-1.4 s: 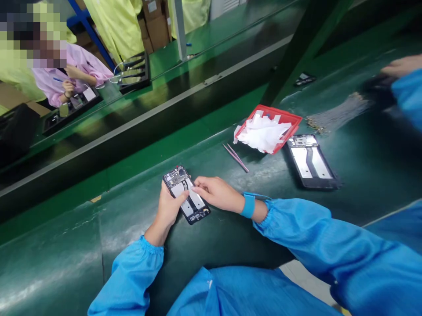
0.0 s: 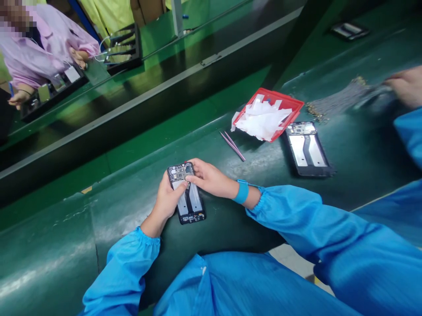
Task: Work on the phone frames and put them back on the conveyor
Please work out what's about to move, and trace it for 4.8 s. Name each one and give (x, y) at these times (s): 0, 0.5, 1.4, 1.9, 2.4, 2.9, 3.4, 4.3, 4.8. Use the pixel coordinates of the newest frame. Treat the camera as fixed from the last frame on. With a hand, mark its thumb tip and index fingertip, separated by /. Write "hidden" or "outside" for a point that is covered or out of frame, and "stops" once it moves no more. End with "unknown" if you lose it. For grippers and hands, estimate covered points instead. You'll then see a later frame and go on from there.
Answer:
black phone frame with silver interior and flex cable: (187, 193) (186, 193) (185, 191) (184, 189) (178, 180) (188, 182) (193, 167) (197, 175) (164, 138)
left hand: (189, 180)/(179, 169) (188, 181)/(179, 169) (187, 179)/(175, 170) (184, 178)/(174, 168) (173, 179)/(167, 163) (182, 180)/(171, 165) (195, 185)/(185, 169) (192, 185)/(182, 167) (161, 141)/(156, 138)
right hand: (186, 179)/(184, 169) (186, 178)/(182, 169) (188, 178)/(175, 165) (186, 177)/(174, 162) (185, 186)/(178, 162) (184, 177)/(184, 179) (192, 154)/(185, 160) (185, 175)/(181, 159) (180, 175)/(177, 164)

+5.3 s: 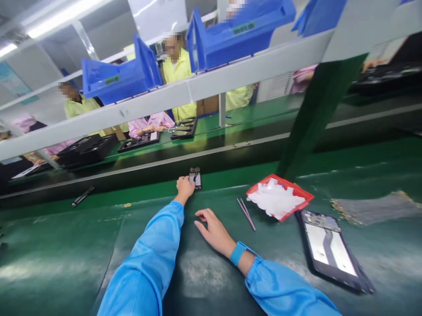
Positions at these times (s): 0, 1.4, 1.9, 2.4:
left hand: (194, 182)/(190, 175) (186, 225)/(189, 222) stops
right hand: (197, 221)/(195, 216) (192, 230)/(195, 232) unknown

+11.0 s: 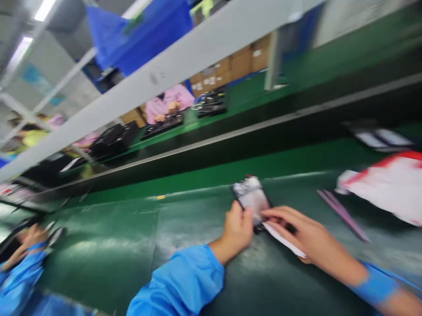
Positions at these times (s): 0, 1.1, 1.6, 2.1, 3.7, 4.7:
black phone frame with silver interior and flex cable: (254, 204) (253, 200) (252, 197) (248, 207) (261, 210) (262, 214)
left hand: (250, 210)/(251, 209) (254, 199)/(250, 193) (247, 200)/(248, 193) (246, 205)/(247, 200) (252, 208)/(254, 201) (256, 213)/(242, 196)

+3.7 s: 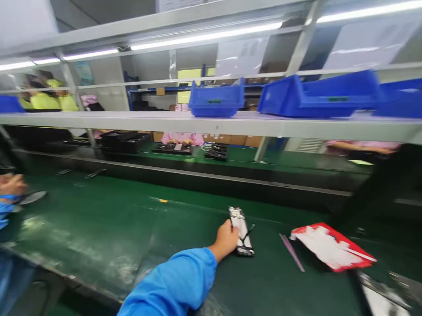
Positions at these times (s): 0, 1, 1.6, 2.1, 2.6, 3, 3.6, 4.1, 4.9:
black phone frame with silver interior and flex cable: (241, 232) (242, 234) (250, 232) (250, 231) (250, 230) (252, 230) (252, 231) (248, 234) (248, 233)
left hand: (236, 228)/(238, 225) (239, 230)/(230, 219) (246, 228)/(236, 218) (246, 228)/(238, 219) (243, 223)/(238, 218) (248, 228)/(239, 221) (247, 227)/(239, 221) (246, 230)/(237, 224) (245, 229)/(236, 223)

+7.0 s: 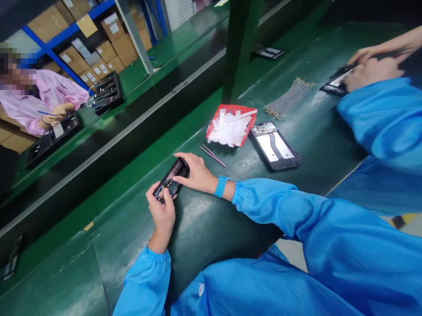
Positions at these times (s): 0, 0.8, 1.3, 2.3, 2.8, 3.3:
black phone frame with silver interior and flex cable: (171, 182) (170, 181) (175, 188) (177, 202) (177, 205) (165, 199)
left hand: (167, 189)/(158, 184) (165, 188)/(156, 185) (165, 187)/(158, 181) (174, 191)/(169, 184) (176, 192)/(172, 186) (153, 188)/(153, 184)
right hand: (174, 178)/(174, 156) (174, 184)/(173, 161) (177, 187)/(173, 176) (178, 190)/(167, 181) (176, 193)/(170, 185) (170, 203)/(169, 188)

